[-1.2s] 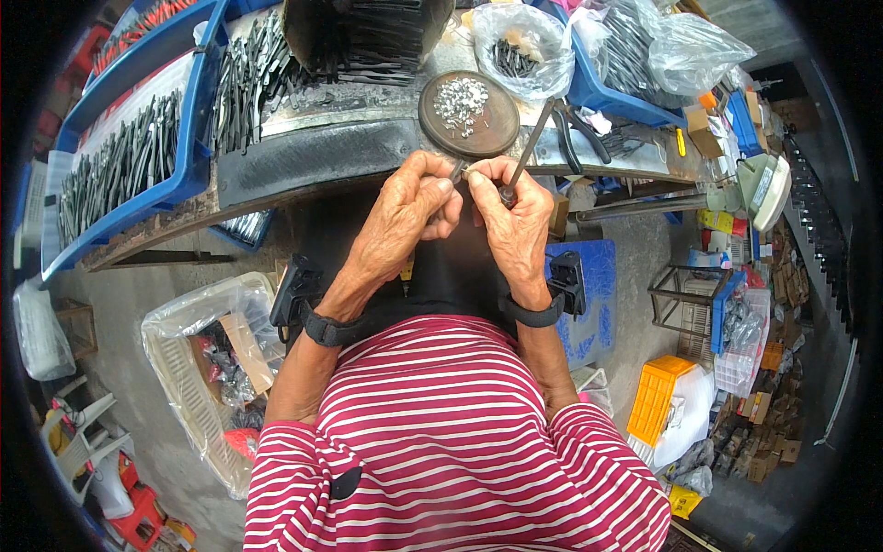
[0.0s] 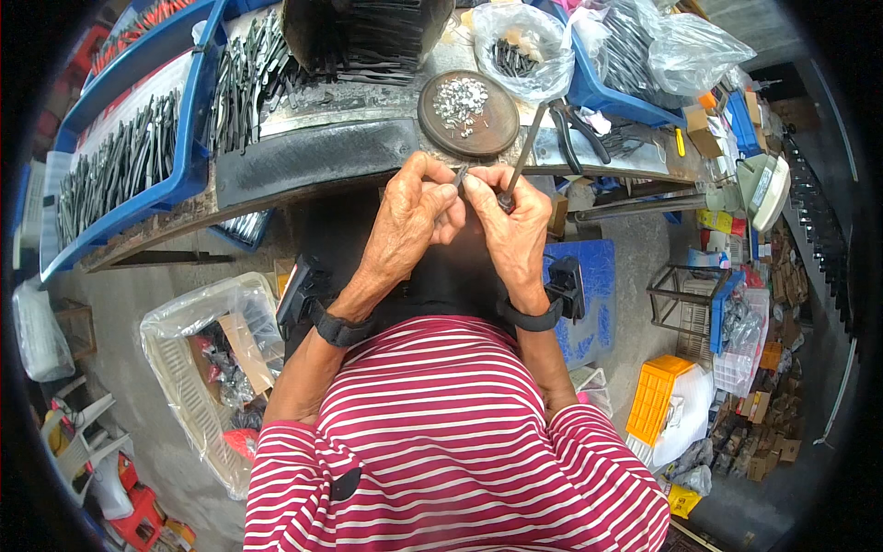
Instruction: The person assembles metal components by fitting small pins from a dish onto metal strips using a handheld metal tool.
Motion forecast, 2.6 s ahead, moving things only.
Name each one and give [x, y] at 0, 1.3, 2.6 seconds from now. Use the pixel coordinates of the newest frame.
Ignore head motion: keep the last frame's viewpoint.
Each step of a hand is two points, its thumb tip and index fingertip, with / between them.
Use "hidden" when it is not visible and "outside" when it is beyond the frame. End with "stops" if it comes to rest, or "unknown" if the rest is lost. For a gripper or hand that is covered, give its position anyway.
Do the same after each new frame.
long thin metal tool: [524, 156] [539, 79] [527, 31]
small dark metal strip component: [459, 179] [435, 165] [428, 159]
left hand: [449, 187]/[452, 186] [425, 174]/[437, 165] [421, 167]/[432, 160]
right hand: [472, 180]/[470, 180] [519, 109]/[516, 101] [522, 52]/[532, 55]

